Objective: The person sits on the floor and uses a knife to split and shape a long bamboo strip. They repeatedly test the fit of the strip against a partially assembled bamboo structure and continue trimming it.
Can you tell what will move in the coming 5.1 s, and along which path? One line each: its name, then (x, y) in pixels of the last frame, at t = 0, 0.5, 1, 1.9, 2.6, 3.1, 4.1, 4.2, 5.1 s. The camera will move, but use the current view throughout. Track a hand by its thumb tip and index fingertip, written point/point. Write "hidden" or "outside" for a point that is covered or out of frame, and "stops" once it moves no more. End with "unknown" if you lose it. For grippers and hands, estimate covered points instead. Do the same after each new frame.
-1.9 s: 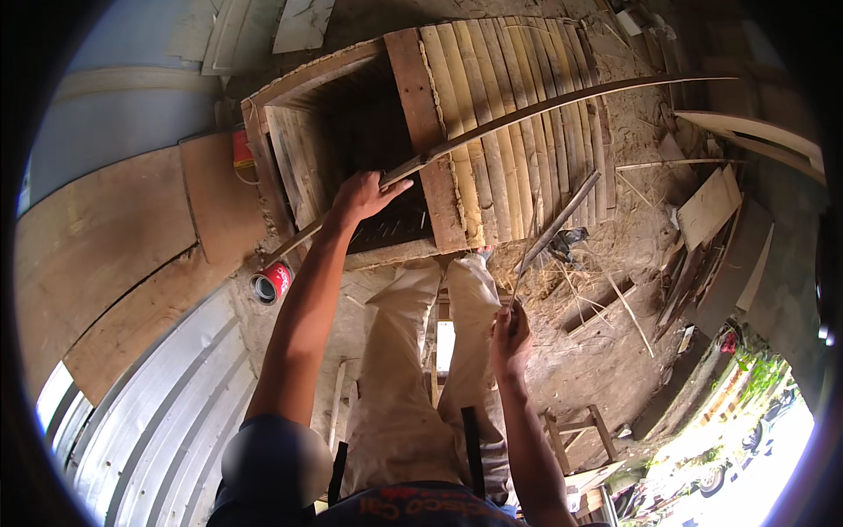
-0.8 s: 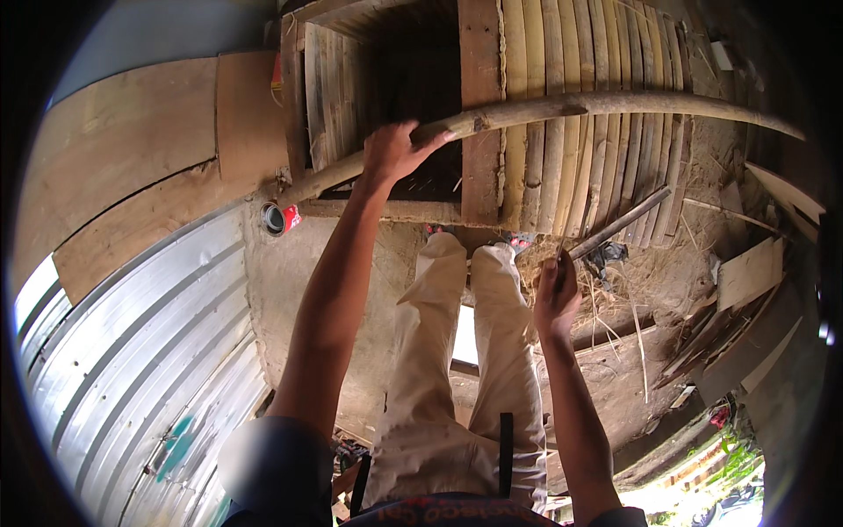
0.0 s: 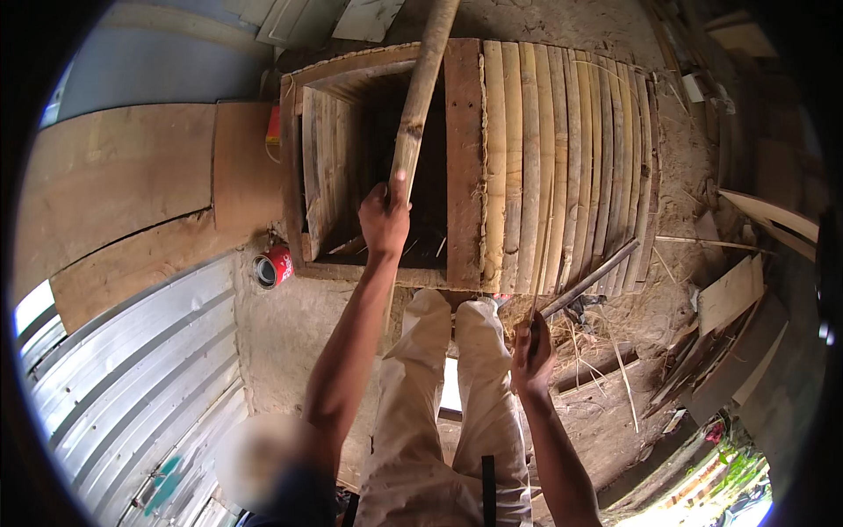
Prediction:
long bamboo strip: (416, 105) (412, 105) (404, 69) (420, 93) (435, 98) (433, 68) (431, 47) stops
machete with pale wooden handle: (535, 311) (522, 327) (513, 326) (516, 322) (510, 318) (502, 317) (528, 180) (528, 179) (538, 172)
left hand: (402, 173)/(402, 202) (424, 143)/(417, 157) (405, 101)/(401, 112) (419, 113)/(420, 136) (433, 114)/(434, 136) (434, 119)/(435, 139) (456, 138)/(425, 146) (456, 139)/(425, 147) (431, 124)/(436, 161)
right hand: (524, 327)/(533, 311) (510, 345)/(520, 330) (501, 353)/(508, 342) (506, 351)/(511, 341) (499, 346)/(500, 337) (490, 346)/(496, 336) (517, 202)/(536, 180) (516, 200)/(535, 178) (523, 194)/(540, 178)

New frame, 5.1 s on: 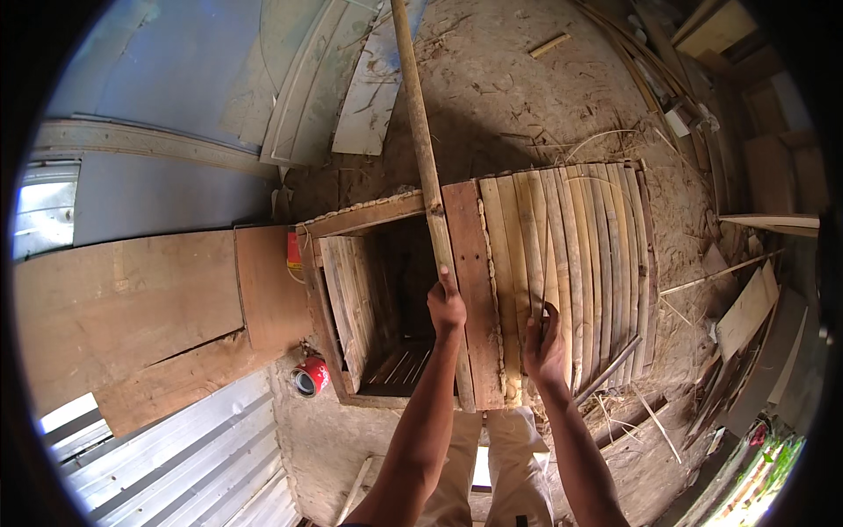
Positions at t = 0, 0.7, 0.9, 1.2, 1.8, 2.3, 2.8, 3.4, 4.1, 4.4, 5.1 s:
long bamboo strip: (429, 182) (430, 178) (431, 178) (431, 183) (439, 231) (412, 295) (461, 372) (531, 364) (561, 356) stops
machete with pale wooden handle: (544, 296) (545, 295) (546, 292) (547, 289) (541, 305) (584, 360) (599, 369) (595, 379) (611, 397) (600, 401) (572, 357)
short dark bamboo slat: (610, 369) (610, 369) (610, 369) (610, 369) (610, 369) (610, 369) (564, 361) (578, 399) (592, 440) stops
left hand: (442, 265)/(452, 293) (449, 261)/(452, 286) (452, 259)/(452, 283) (452, 259)/(449, 276) (454, 262)/(452, 254) (424, 311)/(422, 317) (472, 385)/(461, 381) (493, 389)/(488, 379) (458, 406)/(462, 393) (451, 405)/(450, 394) (484, 389)/(500, 382)
right hand: (533, 321)/(547, 302) (534, 317)/(544, 301) (537, 316)/(546, 300) (538, 310)/(547, 295) (540, 310)/(542, 302) (571, 368)/(587, 336) (567, 373)/(614, 355) (605, 368)/(619, 369) (594, 398)/(614, 389) (588, 405)/(608, 395) (582, 347)/(592, 351)

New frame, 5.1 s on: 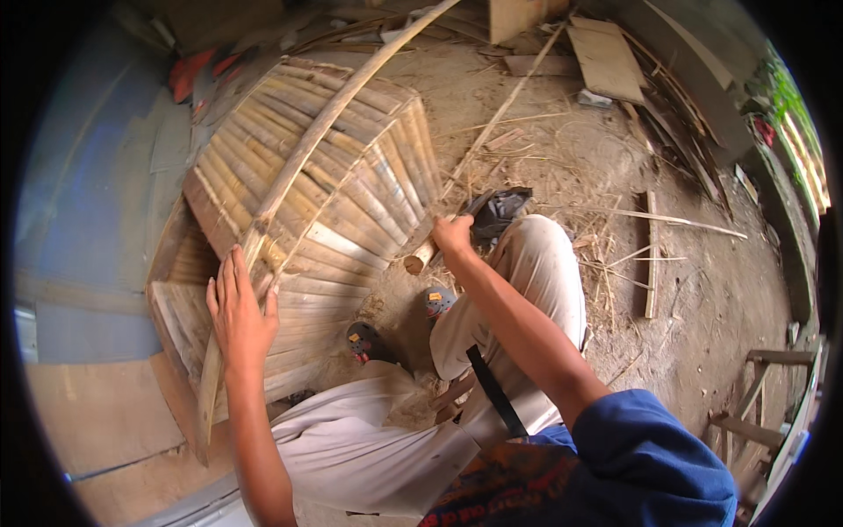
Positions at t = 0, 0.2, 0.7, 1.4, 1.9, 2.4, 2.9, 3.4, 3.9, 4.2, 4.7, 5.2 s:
long bamboo strip: (283, 184) (291, 164) (282, 129) (276, 161) (288, 153) (293, 155) (300, 157) (295, 159) (291, 167) (283, 188) (271, 193) (261, 204)
machete with pale wooden handle: (441, 235) (464, 237) (487, 253) (478, 257) stops
hand saw with wooden handle: hidden hidden hidden hidden hidden (525, 233) (520, 191) (518, 201) (522, 204) (522, 209) (525, 168) (554, 156)
left hand: (265, 289)/(236, 247) (281, 253)/(251, 209) (260, 176)/(235, 161) (276, 186)/(255, 175) (291, 179)/(267, 167) (299, 180)/(272, 162) (309, 186)/(282, 166) (303, 182)/(277, 164) (302, 192)/(277, 166) (284, 208)/(253, 203) (271, 220)/(253, 204) (258, 235)/(245, 221)
right hand: (434, 212)/(463, 212) (452, 222)/(483, 219) (488, 238)/(498, 238) (497, 275)/(511, 275) (515, 271)/(522, 269) (514, 263)/(525, 259) (521, 229)/(532, 225) (540, 208)/(551, 208) (503, 251)/(505, 245) (502, 256)/(509, 239) (509, 174)/(522, 175) (558, 224)/(557, 220)

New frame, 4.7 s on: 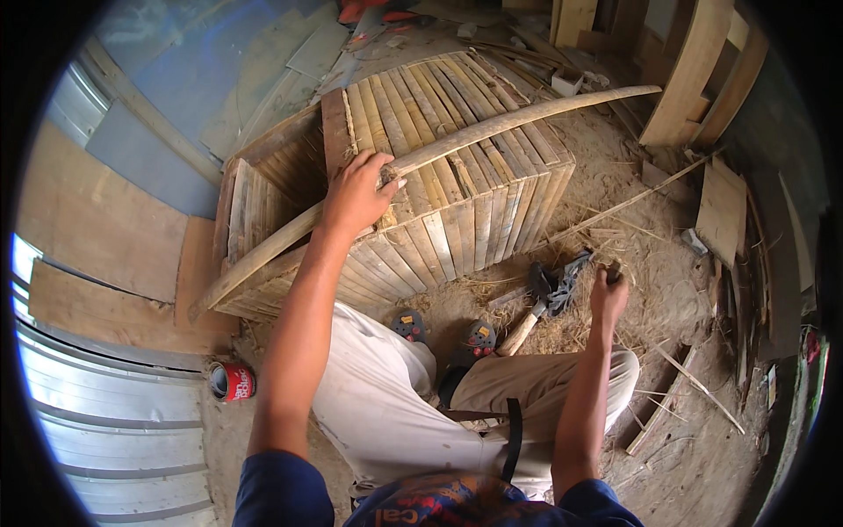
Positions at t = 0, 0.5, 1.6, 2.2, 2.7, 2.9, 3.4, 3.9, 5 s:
long bamboo strip: (411, 161) (397, 164) (392, 156) (448, 168) (418, 209) (415, 214) (448, 213) (451, 174) (392, 197)
hand saw with wooden handle: (614, 270) (647, 278) (591, 280) (626, 284) (559, 268) (531, 261) (608, 285) (604, 279) (512, 263)
left hand: (397, 182)/(388, 158) (378, 187)/(373, 168) (308, 177)/(296, 206) (271, 207)/(263, 224) (350, 186)/(336, 194) (358, 179)/(344, 189) (354, 178)/(342, 198) (334, 181)/(325, 204) (318, 196)/(308, 225)
right hand: (600, 267)/(607, 274) (618, 334)/(618, 329) (586, 327)/(575, 342) (588, 343)/(579, 347) (542, 364)/(535, 360) (520, 352)/(515, 356) (569, 348)/(564, 351) (564, 353)/(560, 348) (491, 370)/(496, 362)

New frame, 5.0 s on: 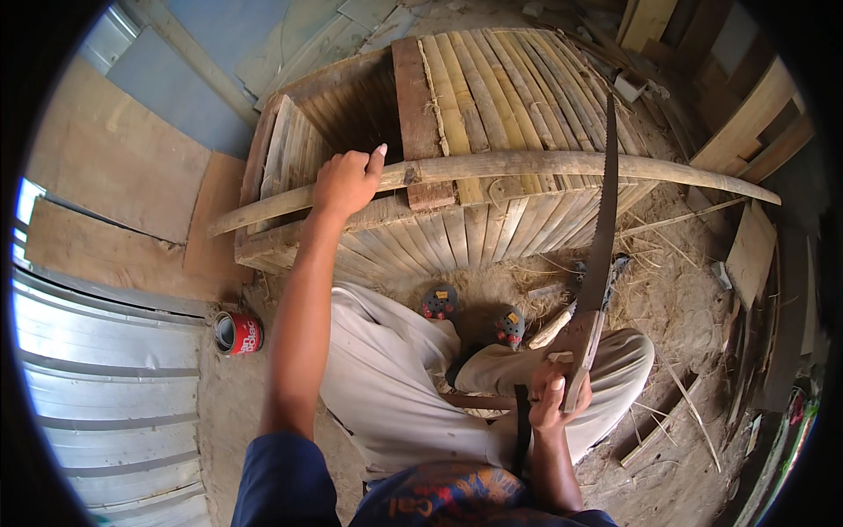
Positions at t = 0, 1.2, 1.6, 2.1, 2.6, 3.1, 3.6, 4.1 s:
long bamboo strip: (468, 166) (490, 173) (495, 172) (499, 172) (493, 164) (494, 161) (491, 160) (492, 170)
hand saw with wooden handle: (597, 270) (468, 278) (472, 280) (481, 278) (483, 272) (481, 276) (481, 269) (481, 278)
left hand: (383, 148)/(363, 178) (445, 181)/(435, 163) (443, 184)/(433, 164) (447, 192)/(439, 172) (450, 176)/(440, 167) (449, 170)/(442, 165) (444, 166)/(440, 161) (445, 184)/(444, 162)
right hand: (556, 376)/(554, 365) (441, 375)/(456, 374) (449, 385)/(465, 382) (466, 377)/(476, 376) (471, 373)/(479, 375) (468, 365)/(477, 366) (467, 358)/(478, 361) (473, 373)/(476, 375)

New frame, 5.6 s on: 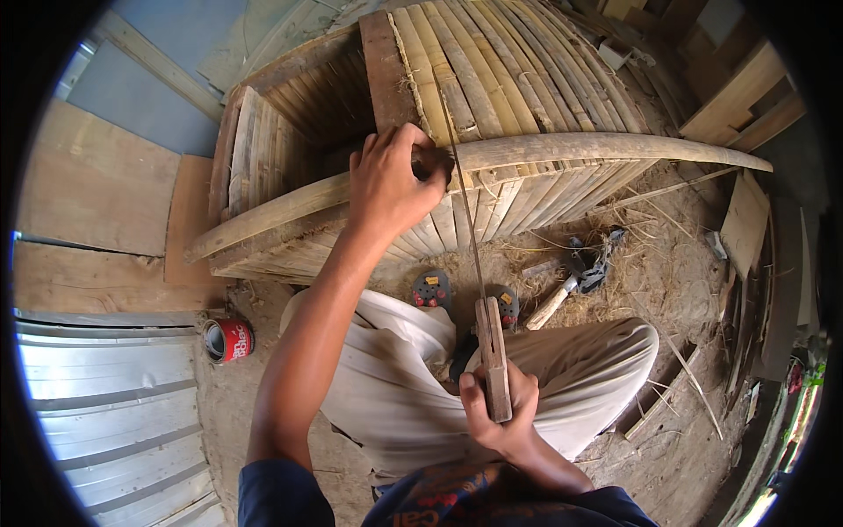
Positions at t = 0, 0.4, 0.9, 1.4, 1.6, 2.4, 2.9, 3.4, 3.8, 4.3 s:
hand saw with wooden handle: (477, 263) (475, 250) (475, 234) (475, 225) (469, 225) (474, 260) (477, 256) (482, 264) (461, 186) (606, 200)
left hand: (434, 166)/(423, 149) (440, 164)/(423, 146) (444, 163)/(422, 145) (443, 162)/(422, 144) (440, 163)/(419, 145) (437, 161)/(417, 143) (436, 163)/(421, 145) (396, 115)/(379, 109) (405, 113)/(373, 129) (407, 111)/(372, 127)
right hand: (468, 382)/(476, 385) (460, 364)/(468, 367) (468, 349)/(476, 359) (469, 342)/(473, 344) (462, 340)/(465, 338) (466, 370)/(467, 363) (472, 362)/(474, 364) (472, 372)/(477, 366) (454, 274)/(458, 280) (555, 267)/(551, 268)

